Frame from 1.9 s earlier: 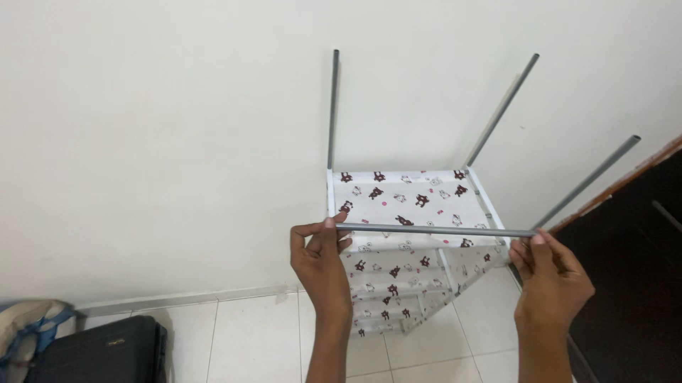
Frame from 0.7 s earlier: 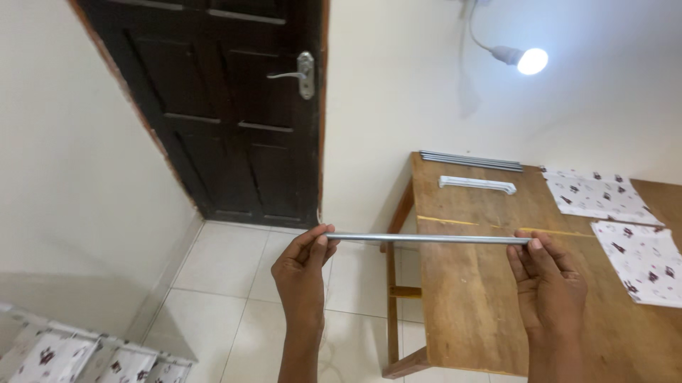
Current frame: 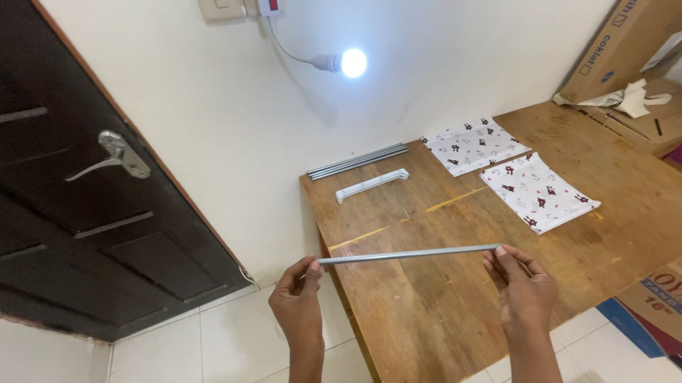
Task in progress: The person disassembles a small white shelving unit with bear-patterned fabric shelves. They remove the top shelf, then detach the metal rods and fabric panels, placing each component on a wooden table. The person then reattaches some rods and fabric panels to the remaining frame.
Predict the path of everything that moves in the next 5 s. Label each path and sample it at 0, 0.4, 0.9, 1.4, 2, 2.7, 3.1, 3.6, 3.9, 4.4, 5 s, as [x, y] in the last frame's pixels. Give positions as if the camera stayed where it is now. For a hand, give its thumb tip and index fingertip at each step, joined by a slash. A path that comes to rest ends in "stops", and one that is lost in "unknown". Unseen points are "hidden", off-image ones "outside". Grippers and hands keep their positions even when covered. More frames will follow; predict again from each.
short gray metal rod: [409, 253] [392, 205] [378, 196] [380, 193] stops
left hand: [315, 265]/[314, 260] [342, 223]/[324, 216] [343, 220]/[327, 208] [350, 214]/[332, 202] [358, 203]/[341, 200] outside/[215, 364] outside unknown
right hand: [503, 252]/[504, 248] [445, 207]/[449, 198] [421, 192]/[419, 184] [418, 194]/[419, 184] [409, 183]/[410, 178] [265, 253]/[283, 249] outside outside outside outside outside

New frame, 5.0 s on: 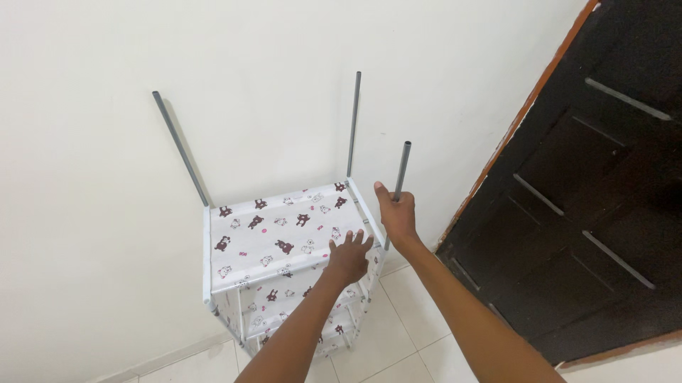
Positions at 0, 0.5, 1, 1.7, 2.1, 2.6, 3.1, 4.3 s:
short gray metal rod: [397, 196] [464, 89] [453, 192] [537, 285] outside hidden hidden outside
left hand: [364, 264]/[371, 237] [376, 226]/[368, 215] [391, 182]/[377, 176] [440, 250]/[438, 239] outside outside outside outside
right hand: [378, 184]/[391, 214] [440, 69]/[450, 117] [523, 183]/[511, 179] [677, 347]/[671, 348] outside unknown

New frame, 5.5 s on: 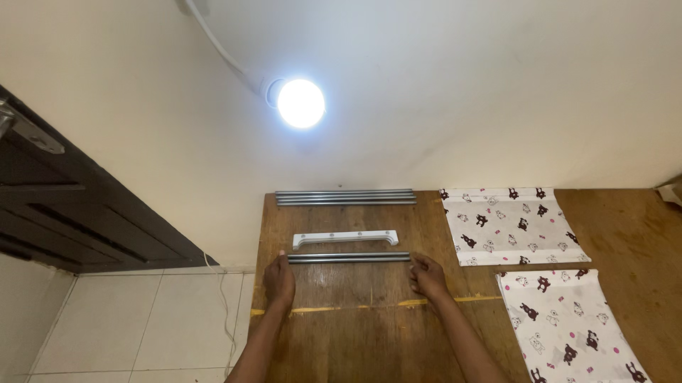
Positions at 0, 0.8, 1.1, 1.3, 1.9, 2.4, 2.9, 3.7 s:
left hand: [281, 251]/[291, 266] [295, 275]/[290, 259] [229, 294]/[185, 253] outside unknown
right hand: [412, 267]/[411, 257] [388, 271]/[391, 264] [355, 249]/[381, 282] [231, 295]/[269, 328] outside unknown

